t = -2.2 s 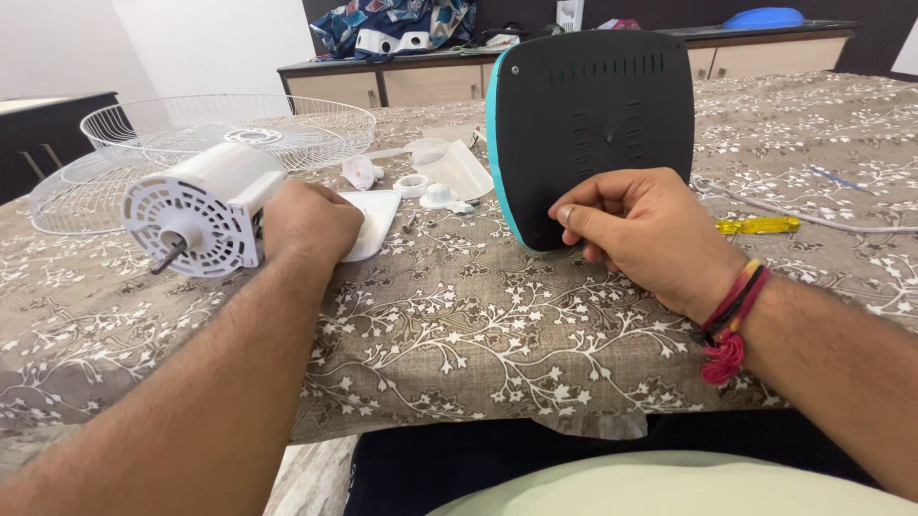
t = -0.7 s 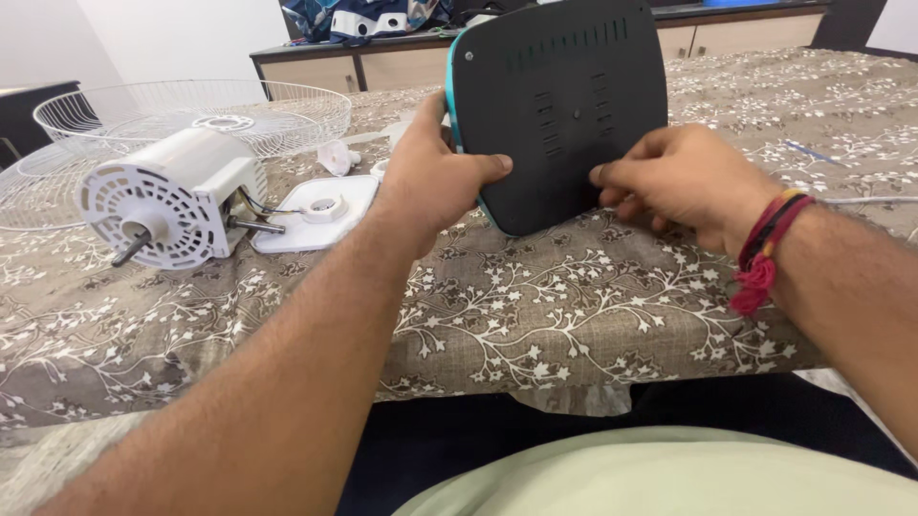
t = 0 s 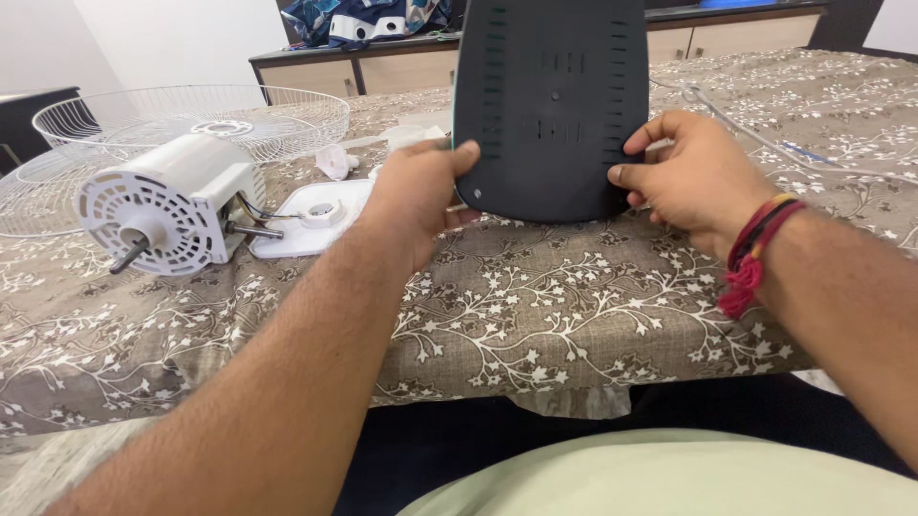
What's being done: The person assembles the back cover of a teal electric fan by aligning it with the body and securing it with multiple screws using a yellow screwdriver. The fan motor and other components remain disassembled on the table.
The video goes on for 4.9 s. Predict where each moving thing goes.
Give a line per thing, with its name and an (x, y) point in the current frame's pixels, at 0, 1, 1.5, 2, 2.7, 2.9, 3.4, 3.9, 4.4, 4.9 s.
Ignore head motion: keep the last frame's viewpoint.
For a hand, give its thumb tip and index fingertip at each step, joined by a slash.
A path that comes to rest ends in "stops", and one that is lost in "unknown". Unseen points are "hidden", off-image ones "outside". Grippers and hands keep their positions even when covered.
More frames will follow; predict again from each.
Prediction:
yellow screwdriver: hidden (593, 190) (586, 222) (615, 191) (605, 201) (601, 202) (606, 199) (595, 189) (581, 202) (570, 181)
left hand: (472, 148)/(480, 151) (516, 189)/(486, 196) (507, 186)/(491, 191) (515, 198)/(489, 194) (516, 199)/(491, 195) (516, 198)/(493, 195) (516, 199)/(493, 195) (521, 206)/(492, 194) stops
right hand: (612, 175)/(624, 157) (612, 194)/(602, 197) (595, 217)/(584, 223) (592, 198)/(596, 200) (584, 209)/(592, 208) (578, 212)/(586, 209) (585, 207)/(593, 208) (580, 171)/(594, 195) (554, 205)/(577, 192) (555, 143)/(580, 175)

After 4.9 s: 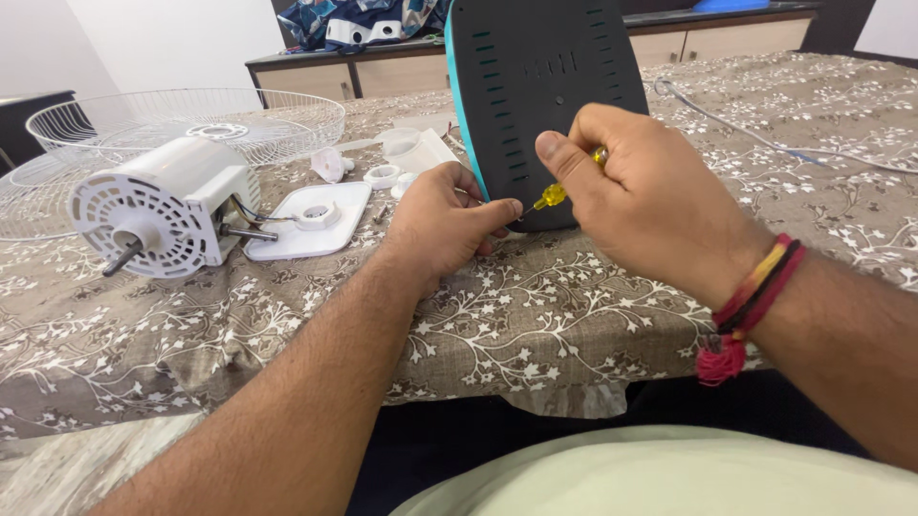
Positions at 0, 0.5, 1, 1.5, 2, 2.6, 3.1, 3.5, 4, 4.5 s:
left hand: (516, 209)/(485, 204) (513, 208)/(487, 203) (512, 182)/(484, 207) stops
right hand: (548, 150)/(573, 182) (551, 188)/(576, 166) (553, 178)/(571, 178) (562, 180)/(576, 186) (556, 174)/(577, 158) (559, 177)/(587, 171) (551, 170)/(574, 158) (548, 196)/(572, 184) (544, 141)/(548, 195) (556, 196)/(578, 190)

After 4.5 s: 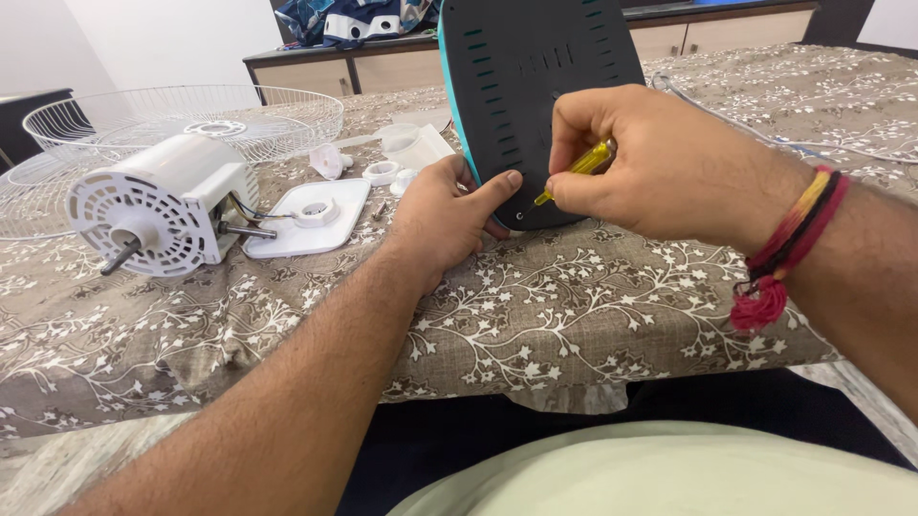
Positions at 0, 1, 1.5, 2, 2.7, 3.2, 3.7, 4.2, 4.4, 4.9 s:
yellow screwdriver: (572, 175) (576, 162) (594, 168) (631, 218) (680, 201) stops
left hand: (515, 176)/(492, 196) (518, 179)/(488, 201) (519, 181)/(487, 205) (513, 203)/(494, 194) (513, 196)/(495, 195) stops
right hand: (556, 189)/(579, 183) (561, 174)/(580, 160) (594, 182)/(597, 172) (644, 222)/(639, 212) (528, 212)/(541, 211) (529, 215)/(531, 207) (532, 213)/(538, 211) stops

